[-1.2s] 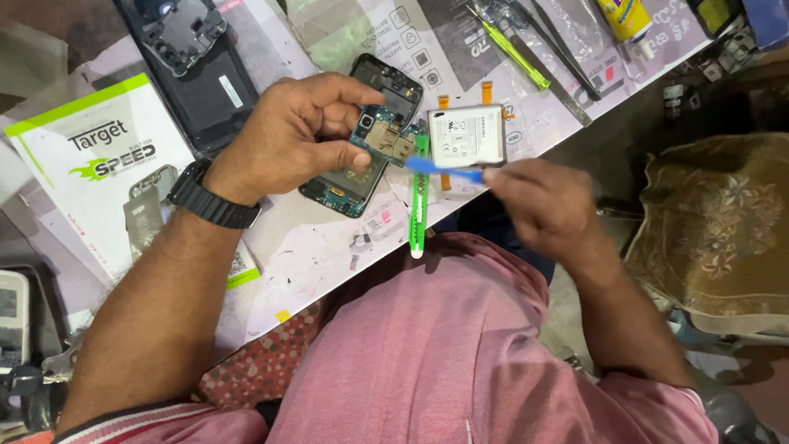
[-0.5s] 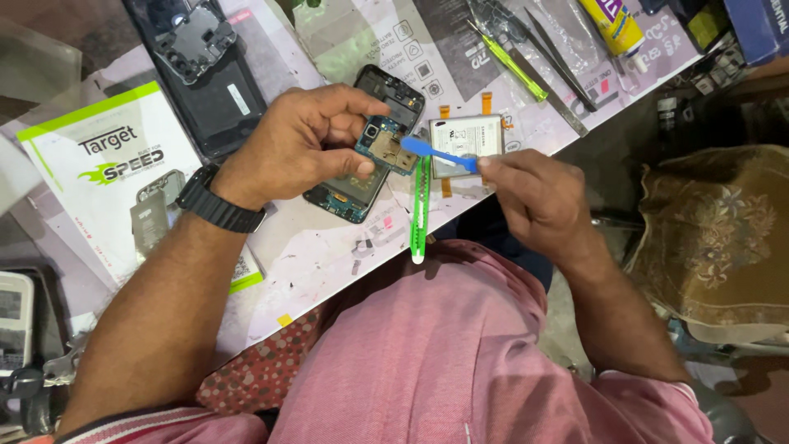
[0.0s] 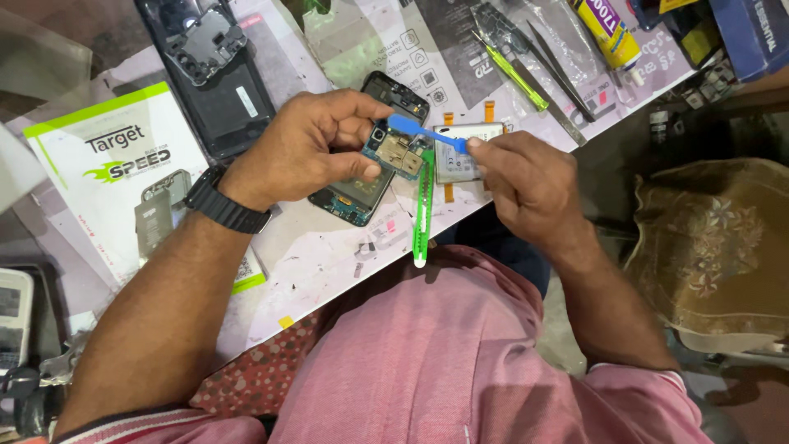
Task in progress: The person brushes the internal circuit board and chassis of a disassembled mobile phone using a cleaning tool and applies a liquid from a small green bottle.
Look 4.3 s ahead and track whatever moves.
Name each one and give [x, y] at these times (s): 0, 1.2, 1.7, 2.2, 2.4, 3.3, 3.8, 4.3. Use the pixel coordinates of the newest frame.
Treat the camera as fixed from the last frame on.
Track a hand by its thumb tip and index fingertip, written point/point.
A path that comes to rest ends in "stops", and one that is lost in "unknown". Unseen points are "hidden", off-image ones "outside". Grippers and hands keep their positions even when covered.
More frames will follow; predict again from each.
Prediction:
blue cleaning brush: [434, 136] [402, 167] [418, 169] [438, 179] [403, 160] [423, 172] [440, 179] [434, 178]
right hand: [484, 168]/[467, 148] [471, 191]/[449, 171] [469, 191]/[452, 172] [483, 194]/[466, 178] [470, 183]/[452, 169] [480, 190]/[464, 175] [484, 192]/[467, 176] [480, 197]/[466, 182]

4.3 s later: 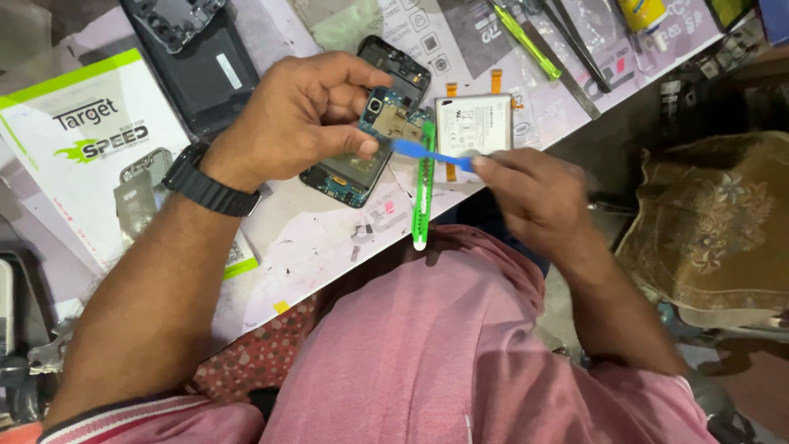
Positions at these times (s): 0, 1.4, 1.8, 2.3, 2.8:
blue cleaning brush: [438, 157] [452, 142] [427, 157] [393, 139] [398, 139]
right hand: [487, 177]/[473, 161] [506, 167]/[498, 146] [494, 167]/[477, 151] [460, 161]/[440, 144] [465, 165]/[444, 147]

